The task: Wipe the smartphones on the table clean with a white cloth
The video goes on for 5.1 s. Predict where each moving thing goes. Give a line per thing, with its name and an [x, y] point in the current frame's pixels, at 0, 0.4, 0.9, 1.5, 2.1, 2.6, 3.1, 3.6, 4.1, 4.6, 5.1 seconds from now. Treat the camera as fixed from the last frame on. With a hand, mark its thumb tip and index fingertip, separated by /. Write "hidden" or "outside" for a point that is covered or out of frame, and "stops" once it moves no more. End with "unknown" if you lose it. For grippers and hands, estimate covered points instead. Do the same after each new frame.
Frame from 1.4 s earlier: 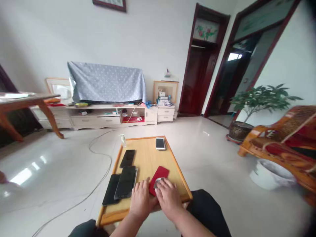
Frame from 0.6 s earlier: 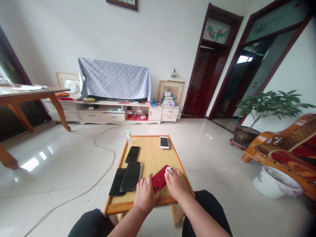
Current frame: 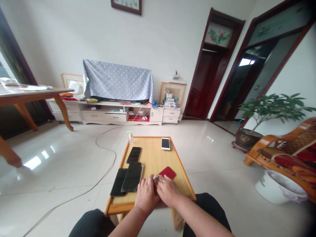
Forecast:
red smartphone: [166, 175] [165, 175] [162, 179] [165, 178] [166, 177] [160, 182] [165, 179] [167, 178] [164, 176] [159, 182] [160, 181]
white cloth: [157, 178] [156, 178] [170, 175] [162, 185] [161, 178] [163, 168] [170, 181] [166, 187] [163, 182] [160, 173] [166, 165]
right hand: [159, 183]/[154, 179] [155, 184]/[151, 177] [171, 180]/[167, 176] [165, 190]/[158, 185] [161, 184]/[155, 182] [165, 171]/[162, 173] [174, 183]/[169, 184] [171, 187]/[168, 186] [167, 181]/[164, 185] [163, 172]/[161, 176] [167, 171]/[162, 168]

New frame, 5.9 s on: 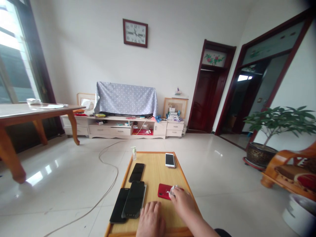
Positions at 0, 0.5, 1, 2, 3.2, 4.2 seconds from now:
red smartphone: [166, 192] [165, 200] [166, 202] [170, 198] [168, 198] [171, 196]
white cloth: [172, 192] [170, 197] [172, 199] [168, 198] [170, 194] [177, 196]
left hand: [160, 220]/[161, 205] [169, 223]/[164, 205] [164, 219]/[164, 201] [165, 213]/[163, 201] [164, 213]/[161, 199] [165, 212]/[166, 200]
right hand: [173, 194]/[172, 195] [176, 198]/[174, 201] [176, 199]/[174, 199] [169, 207]/[166, 200] [169, 204]/[166, 198] [182, 195]/[179, 196]

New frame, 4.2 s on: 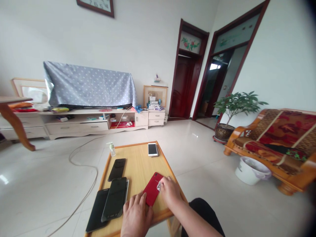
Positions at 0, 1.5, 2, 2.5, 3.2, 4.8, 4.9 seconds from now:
white cloth: [159, 186] [155, 178] [156, 175] [159, 186] [152, 197] [161, 180] [162, 181]
right hand: [164, 184]/[161, 186] [155, 188]/[151, 186] [156, 184]/[152, 180] [161, 183]/[160, 186] [156, 198]/[154, 201] [160, 174]/[160, 175] [161, 174]/[161, 175]

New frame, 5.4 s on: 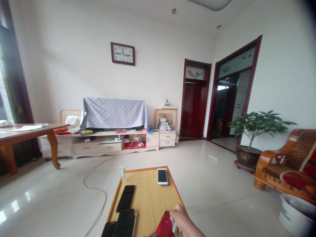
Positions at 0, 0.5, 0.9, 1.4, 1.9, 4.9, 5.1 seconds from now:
red smartphone: [165, 226] [158, 233] [158, 231] [156, 232] [157, 228] [163, 176] [164, 177]
white cloth: [174, 224] [172, 219] [170, 214] [167, 207] [170, 202] [165, 191] [161, 197]
right hand: [170, 211]/[174, 214] [164, 220]/[160, 213] [167, 215]/[162, 209] [162, 228]/[158, 212] [163, 225]/[160, 208] [165, 180]/[165, 185] [162, 190]/[161, 192]

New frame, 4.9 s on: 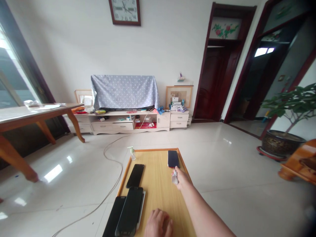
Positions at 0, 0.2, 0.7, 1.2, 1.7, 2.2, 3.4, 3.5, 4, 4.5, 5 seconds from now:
white cloth: [175, 178] [169, 186] [171, 225] [174, 235] [175, 236] outside [180, 230] [182, 232] outside [173, 235] outside
black smartphone: [130, 211] [130, 211] [130, 211] [133, 206] [135, 202] [124, 199] [171, 223] [170, 225] [168, 233] [164, 233] [168, 232]
right hand: [175, 166]/[175, 171] [171, 178]/[170, 180] [179, 236]/[167, 225] outside/[171, 229] outside/[172, 232] outside/[174, 232] [182, 232]/[179, 229] [182, 232]/[179, 229] [186, 234]/[182, 234] outside outside

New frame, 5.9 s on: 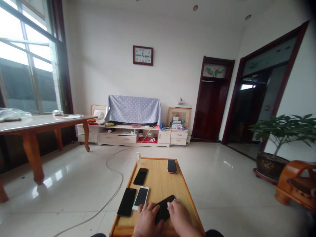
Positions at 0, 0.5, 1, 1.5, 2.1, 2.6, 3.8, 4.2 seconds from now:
white cloth: [170, 205] [176, 199] [173, 195] [164, 199] [167, 198] [173, 191] [165, 196] [166, 202]
black smartphone: [164, 209] [167, 198] [166, 196] [166, 193] [168, 195] stops
left hand: [161, 222]/[161, 207] [161, 218]/[159, 205] [165, 212]/[159, 199] [164, 210]/[161, 200] [163, 212]/[162, 200] [164, 211]/[162, 199] [160, 211]/[158, 195] [161, 212]/[159, 197]
right hand: [170, 204]/[169, 206] [175, 204]/[171, 207] [175, 194]/[173, 197] [165, 203]/[161, 201] [169, 204]/[164, 202] [171, 199]/[167, 195] [166, 202]/[162, 196] [167, 208]/[163, 203]

